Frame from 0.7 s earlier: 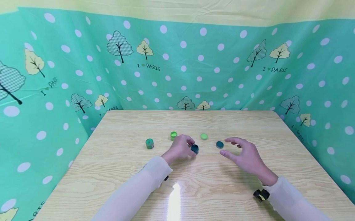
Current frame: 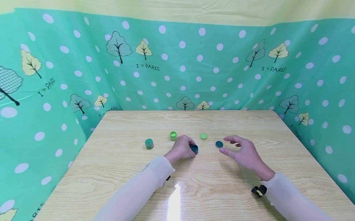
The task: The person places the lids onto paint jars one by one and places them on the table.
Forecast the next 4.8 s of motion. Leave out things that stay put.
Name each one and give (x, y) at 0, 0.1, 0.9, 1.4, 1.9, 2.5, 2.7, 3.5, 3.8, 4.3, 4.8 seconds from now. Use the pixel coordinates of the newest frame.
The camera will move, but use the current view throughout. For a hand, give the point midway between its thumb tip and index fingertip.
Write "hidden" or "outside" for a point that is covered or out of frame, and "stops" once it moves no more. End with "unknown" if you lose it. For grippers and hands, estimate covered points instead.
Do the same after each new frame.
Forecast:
dark teal paint jar: (194, 149) (194, 149) (192, 151) (190, 151) (187, 151) (186, 152) (186, 152) (187, 153) stops
left hand: (194, 153) (194, 153) (192, 155) (190, 154) (187, 155) (186, 156) stops
right hand: (221, 145) (221, 145) (221, 143) (220, 143) (218, 144) (218, 144) (217, 145) (217, 145) (216, 147) (215, 147) (212, 149)

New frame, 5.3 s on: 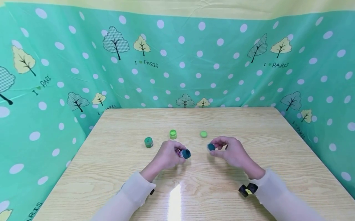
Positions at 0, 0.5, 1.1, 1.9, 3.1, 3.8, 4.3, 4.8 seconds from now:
dark teal paint jar: (185, 154) (186, 155) (188, 156) (188, 156) (190, 158) stops
dark teal jar lid: (211, 147) (207, 149) (203, 151) (199, 153) (196, 157) stops
left hand: (184, 158) (185, 158) (187, 158) (187, 160) (190, 162) stops
right hand: (209, 149) (205, 151) (200, 153) (196, 156) (194, 160) (194, 161) stops

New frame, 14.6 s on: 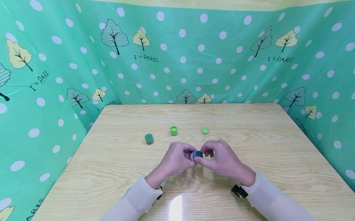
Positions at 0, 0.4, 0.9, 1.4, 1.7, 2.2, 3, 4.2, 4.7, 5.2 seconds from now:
dark teal paint jar: (193, 157) (193, 156) (193, 156) (193, 155) (192, 153) (192, 152) (178, 146) (155, 150) stops
dark teal jar lid: (199, 155) (198, 154) (199, 154) (198, 153) (196, 152) (194, 151) (178, 144) (155, 148) stops
left hand: (196, 160) (196, 161) (196, 160) (195, 159) (195, 157) (192, 155) (178, 149) (153, 152) (153, 151) (157, 147)
right hand: (197, 160) (198, 160) (198, 159) (198, 157) (199, 154) (200, 152) (207, 149) (212, 147) stops

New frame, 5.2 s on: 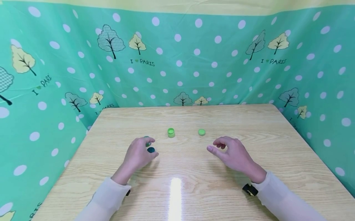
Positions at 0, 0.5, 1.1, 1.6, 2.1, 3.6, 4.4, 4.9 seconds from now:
left hand: (153, 149) (162, 144) (166, 133) (168, 131) (167, 132) (168, 135) (172, 135) (174, 136)
right hand: (209, 148) (209, 147) (209, 145) (210, 141) (210, 140) (208, 139) (207, 136) (206, 133)

